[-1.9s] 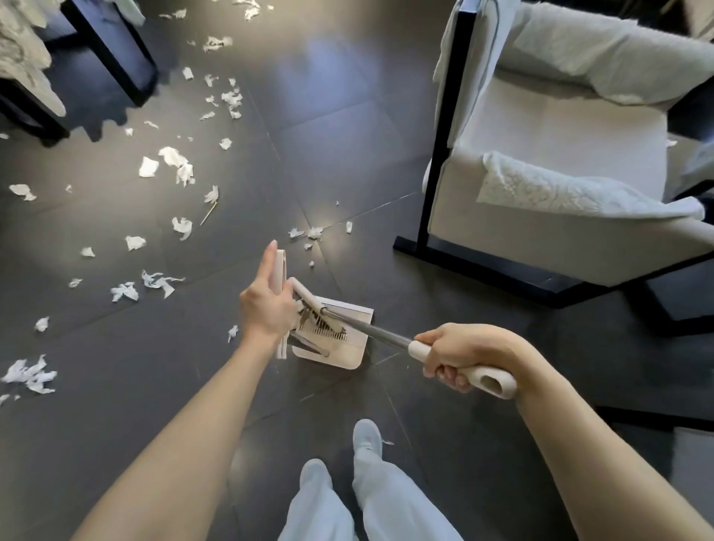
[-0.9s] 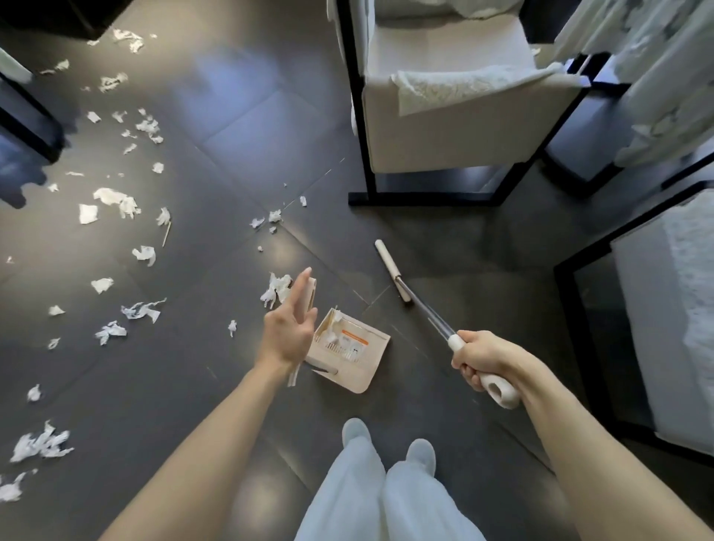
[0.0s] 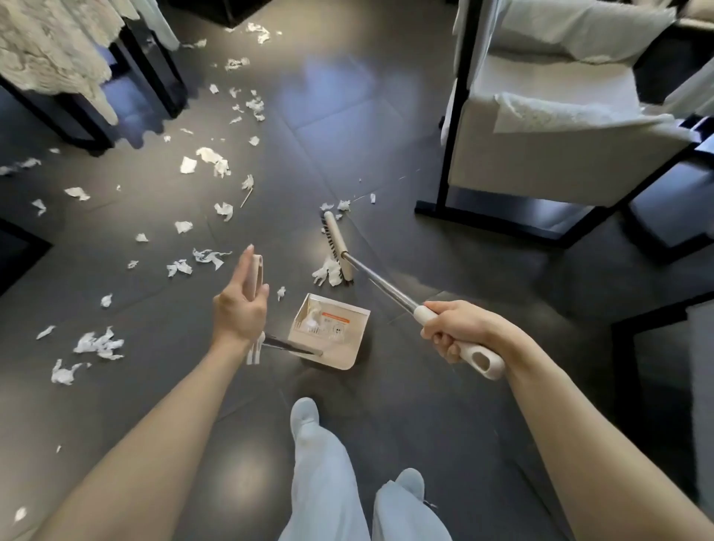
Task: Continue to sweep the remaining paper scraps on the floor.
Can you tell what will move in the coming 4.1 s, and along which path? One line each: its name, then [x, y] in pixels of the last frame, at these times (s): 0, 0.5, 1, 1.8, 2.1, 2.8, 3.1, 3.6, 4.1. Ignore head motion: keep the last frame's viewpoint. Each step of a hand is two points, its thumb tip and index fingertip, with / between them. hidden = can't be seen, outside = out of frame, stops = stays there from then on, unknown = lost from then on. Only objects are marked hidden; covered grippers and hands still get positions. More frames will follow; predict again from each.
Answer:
white broom with metal shaft: [390, 290] [274, 271] [217, 258] [242, 264] [277, 200] [334, 119] [315, 132] [303, 122] [280, 132]
long-handled beige dustpan: [327, 334] [196, 297] [175, 275] [183, 261] [218, 206] [270, 126] [272, 127] [256, 138] [249, 137]
large crumpled paper scrap: [328, 272] [309, 265] hidden hidden hidden hidden hidden hidden hidden
left hand: [264, 286]/[248, 245] [147, 263]/[135, 219] [141, 233]/[133, 198] [157, 212]/[150, 180] [187, 170]/[179, 134] [241, 105]/[237, 71] [252, 91]/[251, 65] [236, 100]/[235, 72] [227, 101]/[225, 73]
right hand: [426, 336]/[413, 316] [295, 315]/[291, 309] [250, 285]/[242, 272] [277, 299]/[272, 276] [298, 242]/[298, 230] [351, 140]/[349, 145] [345, 144]/[337, 145] [327, 143]/[325, 136] [306, 144]/[299, 144]

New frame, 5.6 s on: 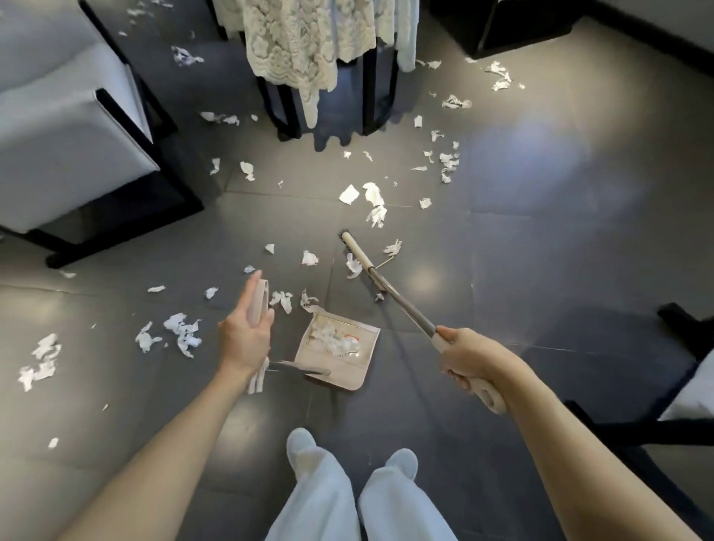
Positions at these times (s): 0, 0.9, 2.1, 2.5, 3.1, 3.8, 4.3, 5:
white broom with metal shaft: [406, 305] [258, 267] [328, 234] [397, 203] [368, 210] [359, 161] [297, 184] [340, 104]
long-handled beige dustpan: [335, 351] [173, 339] [257, 278] [317, 240] [331, 222] [280, 171] [263, 180] [276, 130]
left hand: [268, 310]/[257, 270] [127, 311]/[113, 275] [215, 232]/[208, 200] [277, 197]/[274, 167] [294, 175]/[292, 145] [247, 134]/[255, 100] [247, 128]/[250, 101] [256, 87]/[260, 61]
right hand: [446, 355]/[431, 340] [291, 305]/[279, 293] [365, 271]/[356, 248] [422, 234]/[408, 230] [406, 236]/[386, 231] [368, 186]/[364, 185] [319, 215]/[309, 203] [345, 136]/[343, 131]

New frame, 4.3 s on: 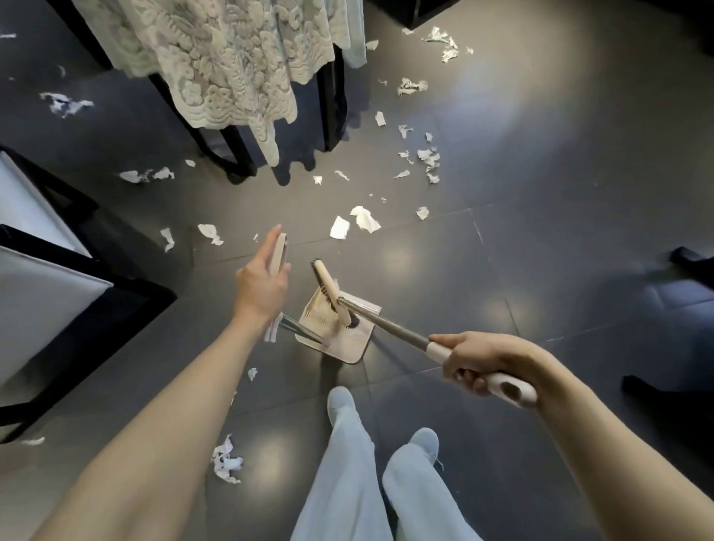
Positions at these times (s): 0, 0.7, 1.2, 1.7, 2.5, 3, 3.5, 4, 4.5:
white broom with metal shaft: [390, 327] [402, 196] [377, 178] [371, 111] [299, 99] [312, 81] [351, 107] [329, 115] [412, 122]
long-handled beige dustpan: [336, 329] [319, 246] [335, 183] [317, 133] [248, 77] [261, 71] [276, 91] [290, 88] [337, 102]
left hand: [287, 264]/[279, 225] [271, 195]/[265, 157] [282, 132]/[278, 93] [265, 88]/[262, 41] [217, 31]/outside [240, 26]/outside [263, 45]/[276, 13] [282, 41]/[295, 9] [342, 54]/[359, 23]
right hand: [449, 372]/[419, 351] [430, 243]/[421, 233] [414, 202]/[400, 205] [407, 140]/[394, 142] [301, 131]/[302, 133] [324, 115]/[321, 112] [355, 134]/[355, 142] [340, 151]/[338, 148] [413, 159]/[411, 155]

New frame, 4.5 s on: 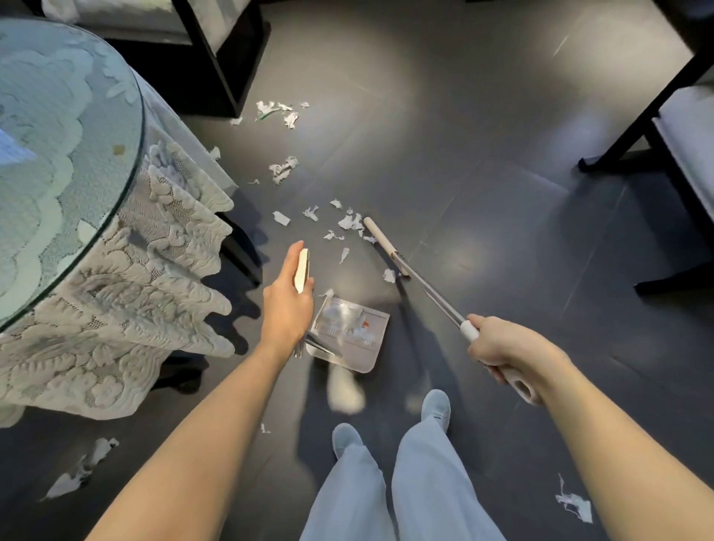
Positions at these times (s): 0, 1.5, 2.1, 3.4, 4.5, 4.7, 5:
white broom with metal shaft: [435, 296] [387, 201] [377, 234] [463, 266] [399, 228] [387, 242] [384, 198]
long-handled beige dustpan: [347, 335] [327, 295] [311, 266] [385, 294] [357, 257] [351, 252] [334, 209]
left hand: [308, 279]/[306, 241] [253, 282]/[235, 243] [248, 241]/[231, 205] [340, 252]/[336, 214] [317, 213]/[310, 179] [313, 196]/[309, 163] [289, 175]/[281, 134]
right hand: [486, 346]/[465, 332] [424, 228]/[418, 238] [445, 249]/[417, 245] [528, 316]/[496, 294] [446, 258]/[429, 256] [441, 266]/[420, 267] [437, 220]/[415, 219]

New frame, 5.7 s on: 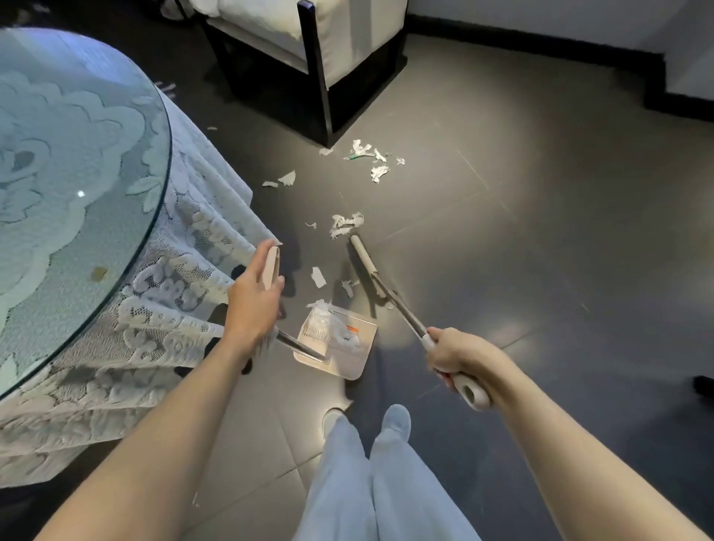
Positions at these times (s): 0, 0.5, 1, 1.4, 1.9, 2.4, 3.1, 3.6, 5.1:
white broom with metal shaft: [404, 310] [370, 285] [322, 293] [362, 293] [439, 310] [393, 301] [386, 134] [375, 124] [399, 35]
long-handled beige dustpan: [335, 342] [319, 330] [286, 307] [303, 306] [356, 335] [350, 309] [337, 185] [346, 153] [366, 52]
left hand: [277, 276]/[275, 235] [266, 289]/[257, 247] [237, 263]/[226, 223] [259, 263]/[256, 219] [326, 273]/[334, 235] [321, 251]/[326, 211] [280, 145]/[267, 116] [283, 117]/[270, 93] [339, 18]/outside
right hand: [442, 362]/[426, 354] [418, 333]/[400, 330] [364, 321]/[353, 325] [413, 338]/[393, 322] [474, 371]/[458, 357] [431, 353]/[412, 338] [422, 156]/[407, 161] [423, 128]/[402, 137] [432, 48]/[420, 47]

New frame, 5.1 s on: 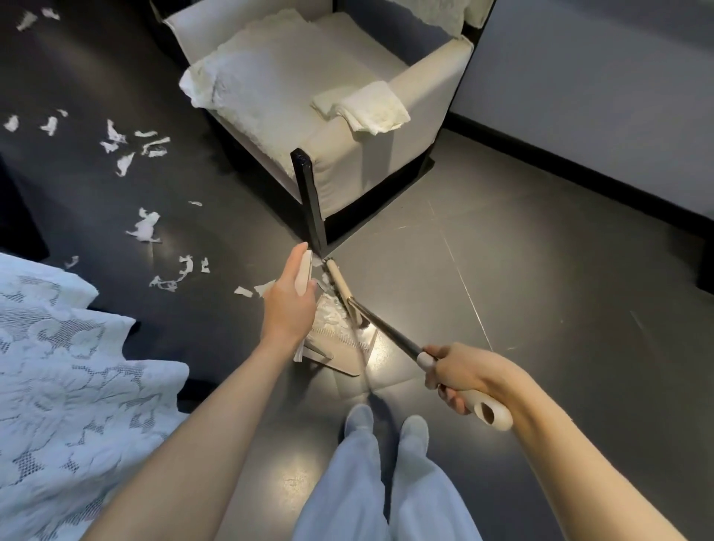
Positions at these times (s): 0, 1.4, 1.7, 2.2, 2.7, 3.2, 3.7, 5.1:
white broom with metal shaft: [388, 330] [379, 257] [392, 295] [295, 202] [12, 28] outside outside outside
long-handled beige dustpan: [336, 340] [354, 317] [356, 316] [249, 230] outside outside outside outside
left hand: [309, 279]/[306, 242] [284, 302]/[266, 267] [283, 286]/[261, 254] [140, 223]/[91, 185] outside outside outside outside
right hand: [430, 378]/[414, 364] [427, 273]/[400, 263] [452, 314]/[426, 308] [351, 221]/[326, 214] [71, 60]/[71, 44] outside outside outside

